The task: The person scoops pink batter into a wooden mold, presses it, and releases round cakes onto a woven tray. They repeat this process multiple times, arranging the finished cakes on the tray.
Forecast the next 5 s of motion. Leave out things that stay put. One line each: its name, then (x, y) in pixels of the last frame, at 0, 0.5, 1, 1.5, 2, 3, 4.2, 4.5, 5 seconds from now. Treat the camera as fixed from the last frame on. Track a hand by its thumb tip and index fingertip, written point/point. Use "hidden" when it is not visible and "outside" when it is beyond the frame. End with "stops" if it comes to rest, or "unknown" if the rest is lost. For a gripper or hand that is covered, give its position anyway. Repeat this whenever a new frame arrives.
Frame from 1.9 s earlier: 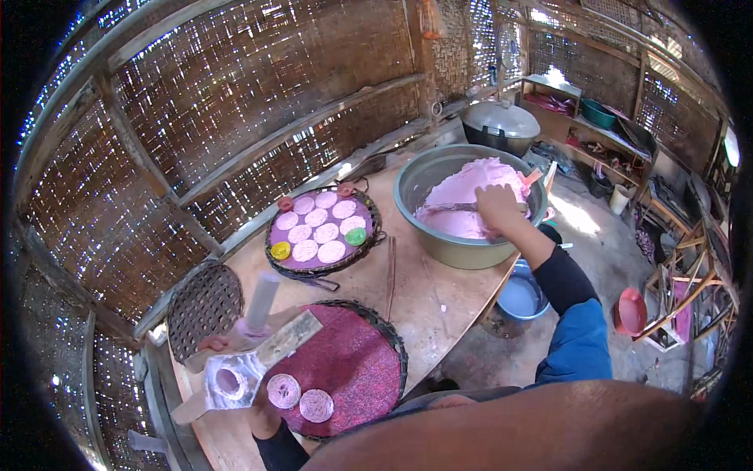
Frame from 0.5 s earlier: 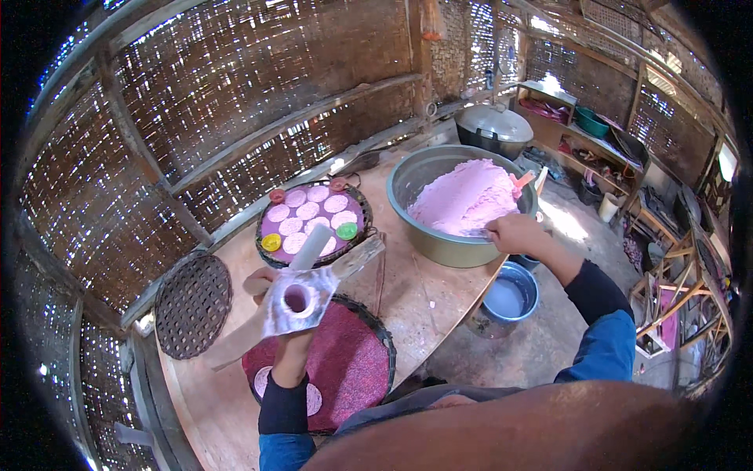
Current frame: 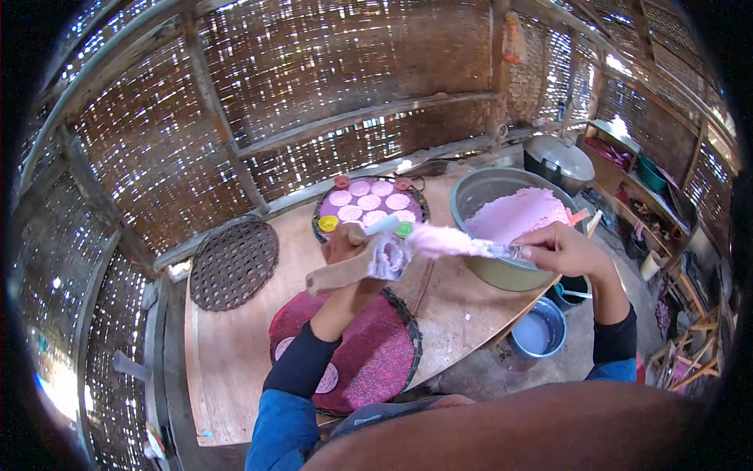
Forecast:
wooden press mold with brass barrel: (382, 258) (362, 262) (352, 252) (291, 264) (238, 289) (305, 374) (285, 339) (280, 341) (270, 334)
wooden-handled white plunger: (371, 231) (345, 231) (336, 232) (292, 225) (334, 296) (358, 336) (288, 318) (285, 321) (282, 315)
batter-coated spatula knife: (473, 246) (401, 276) (395, 282) (525, 263) (516, 244) (532, 254) stops
left hand: (392, 255)/(377, 239) (362, 253)/(351, 244) (360, 261)/(352, 251) (300, 249)/(284, 246) (258, 298)/(258, 269) (334, 378)/(316, 368) (219, 308)/(226, 305) (217, 310)/(224, 311) (195, 303)/(213, 284)
right hand: (527, 257)/(513, 247) (451, 299)/(440, 283) (434, 318)/(428, 300) (551, 273)/(550, 270) (531, 231)/(532, 218) (358, 357)/(346, 298) (313, 307)/(328, 339) (305, 313)/(325, 341) (310, 309)/(326, 329)

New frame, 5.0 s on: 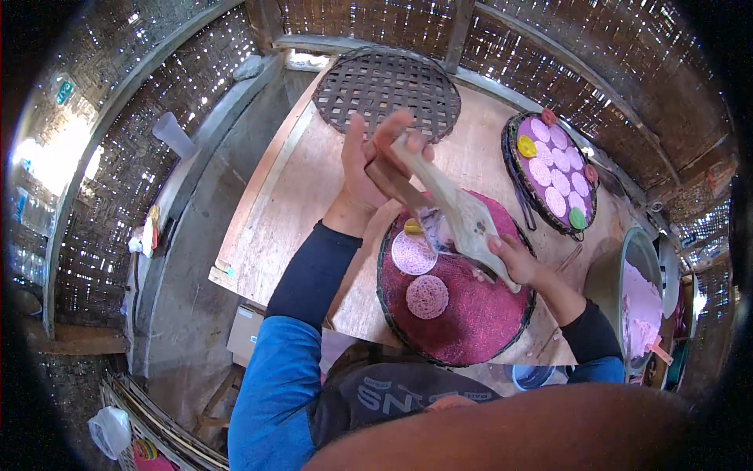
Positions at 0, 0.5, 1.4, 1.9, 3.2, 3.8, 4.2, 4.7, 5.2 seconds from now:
wooden press mold with brass barrel: (432, 227) (345, 210) (307, 220) (441, 192) (460, 215) (434, 204) (439, 202) (448, 190) (346, 194)
wooden-handled white plunger: (466, 220) (377, 168) (311, 181) (490, 179) (479, 202) (453, 192) (460, 191) (474, 187) (351, 161)
small white ring mold: (414, 251) (414, 251) (441, 218) stops
left hand: (358, 119)/(409, 115) (395, 216)/(381, 183) (341, 223)/(323, 195) (458, 218)/(444, 163) (400, 140)/(410, 148) (368, 129)/(375, 142) (378, 132)/(384, 145) (377, 110)/(420, 108) (382, 188)/(372, 172)
right hand: (490, 233)/(473, 255) (452, 250)/(447, 220) (430, 239)/(458, 188) (515, 220)/(481, 229) (499, 201)/(502, 236) (470, 199)/(485, 231) (479, 199)/(495, 229) (490, 193)/(501, 226) (450, 235)/(452, 192)

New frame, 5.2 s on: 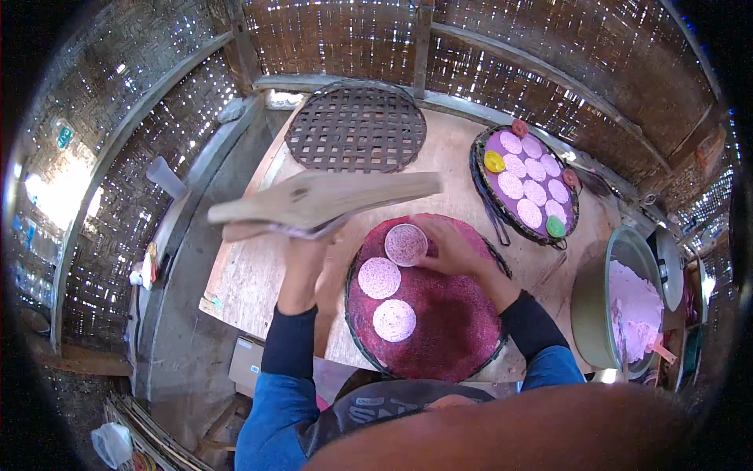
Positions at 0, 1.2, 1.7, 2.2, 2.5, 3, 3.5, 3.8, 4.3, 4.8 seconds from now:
wooden press mold with brass barrel: (308, 230) (276, 272) (369, 302) (447, 340) (491, 359) (450, 302) (442, 271) (435, 278) (479, 270) (588, 292)
wooden-handled white plunger: (311, 199) (275, 246) (420, 324) (521, 391) (624, 332) (514, 234) (496, 215) (484, 226) (518, 231) (593, 232)
batter-coated spatula knife: (624, 338) (624, 338) (624, 338) (624, 338) (619, 334) (612, 327) (646, 314) (646, 303) (620, 305) (610, 339)
small white ring mold: (406, 244) (427, 282) stops
left hand: (340, 221)/(332, 207) (307, 266)/(299, 252) (439, 332)/(458, 304) (435, 349)/(446, 330) (492, 385)/(519, 356) (459, 274)/(440, 248) (455, 260)/(438, 241) (450, 260)/(435, 243) (485, 257)/(475, 243) (593, 272)/(590, 259)
right hand: (417, 260)/(415, 218) (421, 304)/(445, 253) (515, 205)/(500, 172) (529, 354)/(562, 327) (681, 338)/(678, 340) (622, 351)/(627, 349) (648, 340)/(648, 338) (649, 320)/(648, 319) (630, 329)/(629, 330) (636, 383)/(630, 387)

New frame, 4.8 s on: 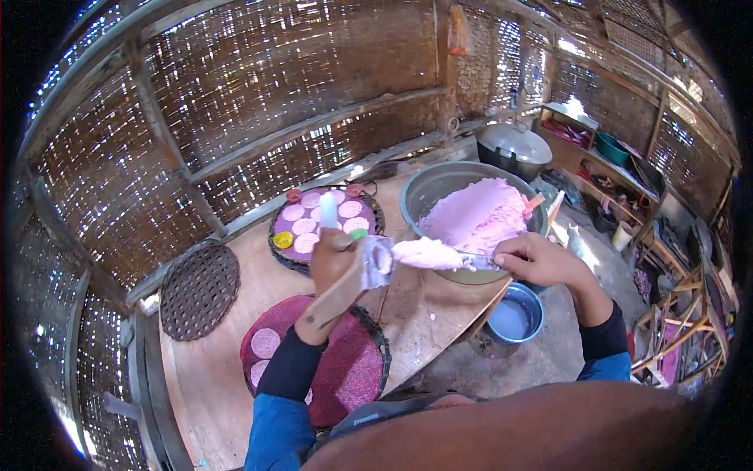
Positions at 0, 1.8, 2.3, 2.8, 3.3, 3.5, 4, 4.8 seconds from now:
wooden press mold with brass barrel: (373, 263) (231, 311) (273, 373) (307, 365) (256, 336) (255, 338) (278, 350) (291, 340)
wooden-handled white plunger: (329, 230) (334, 351) (320, 338) (312, 345) (281, 308) (261, 312) (284, 328) (297, 321)
batter-coated spatula knife: (461, 258) (500, 238) stops
left hand: (360, 248)/(349, 245) (249, 317)/(258, 297) (296, 379)/(280, 362) (321, 373)/(309, 358) (242, 339)/(247, 304) (170, 330)/(188, 290) (211, 333)/(216, 327) (227, 329)/(230, 328)
right hand: (499, 262)/(507, 267) (348, 321)/(316, 335) (313, 364)/(302, 295) (314, 373)/(295, 316) (299, 308)/(312, 337) (284, 299)/(303, 333) (302, 315)/(318, 342) (314, 308)/(340, 329)

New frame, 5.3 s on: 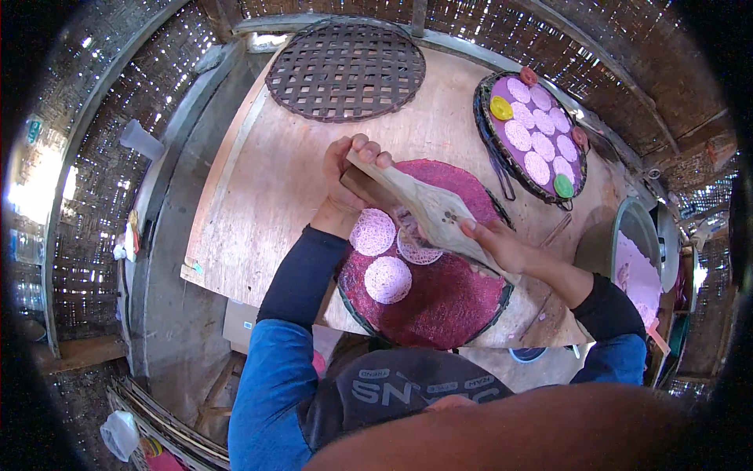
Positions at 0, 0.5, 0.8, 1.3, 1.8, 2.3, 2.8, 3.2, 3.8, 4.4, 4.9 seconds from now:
wooden press mold with brass barrel: (408, 224) (422, 227) (437, 206) (329, 204) (293, 223) (325, 204) (473, 167) (452, 179) (466, 192) (441, 176) (469, 179)
wooden-handled white plunger: (438, 217) (451, 220) (473, 207) (338, 168) (294, 188) (339, 175) (505, 162) (475, 171) (486, 177) (461, 166) (494, 171)
small white ring mold: (420, 241) (420, 241) (420, 241) (420, 241) (421, 237) (448, 189) stops
left hand: (344, 139)/(352, 151) (359, 142)/(368, 155) (348, 105)/(406, 107) (375, 202)/(359, 177) (327, 217)/(308, 194) (367, 207)/(352, 182) (388, 46)/(435, 46) (398, 85)/(402, 104) (407, 104)/(410, 121) (379, 88)/(379, 110) (411, 85)/(430, 98)
right hand: (466, 224)/(470, 260) (478, 227)/(483, 256) (493, 217)/(488, 241) (424, 263)/(442, 212) (419, 265)/(439, 210) (447, 205)/(481, 162) (518, 189)/(495, 210) (487, 172)/(476, 209) (500, 176)/(505, 217) (472, 172)/(492, 208) (506, 182)/(517, 217)

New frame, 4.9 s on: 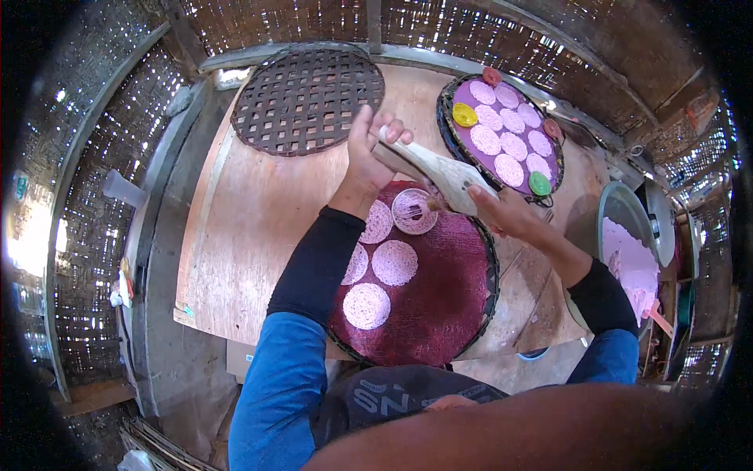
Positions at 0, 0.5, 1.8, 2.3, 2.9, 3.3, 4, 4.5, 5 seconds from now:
wooden press mold with brass barrel: (433, 195) (428, 248) (527, 328) (543, 324) (529, 292) (532, 321) (511, 297) (524, 310) (507, 317)
wooden-handled white plunger: (458, 184) (457, 224) (612, 394) (606, 374) (647, 380) (630, 332) (582, 226) (574, 231) (560, 219)
batter-coated spatula knife: (620, 310) (620, 310) (620, 310) (620, 310) hidden hidden (620, 298) (633, 284) (654, 305)
left hand: (362, 110)/(382, 121) (474, 247)/(482, 228) (515, 342)/(527, 321) (533, 345)/(548, 334) (529, 320)/(543, 301) (541, 325)/(559, 299) (546, 241)/(542, 207) (549, 257)/(545, 218) (533, 258)/(526, 216)
right hand: (473, 193)/(492, 225) (495, 244)/(519, 221) (612, 381)/(640, 360) (594, 380)/(627, 359) (683, 385)/(691, 388) (668, 349)/(669, 354) (617, 309)/(621, 310) (639, 304)/(632, 309) (642, 310)/(648, 310)

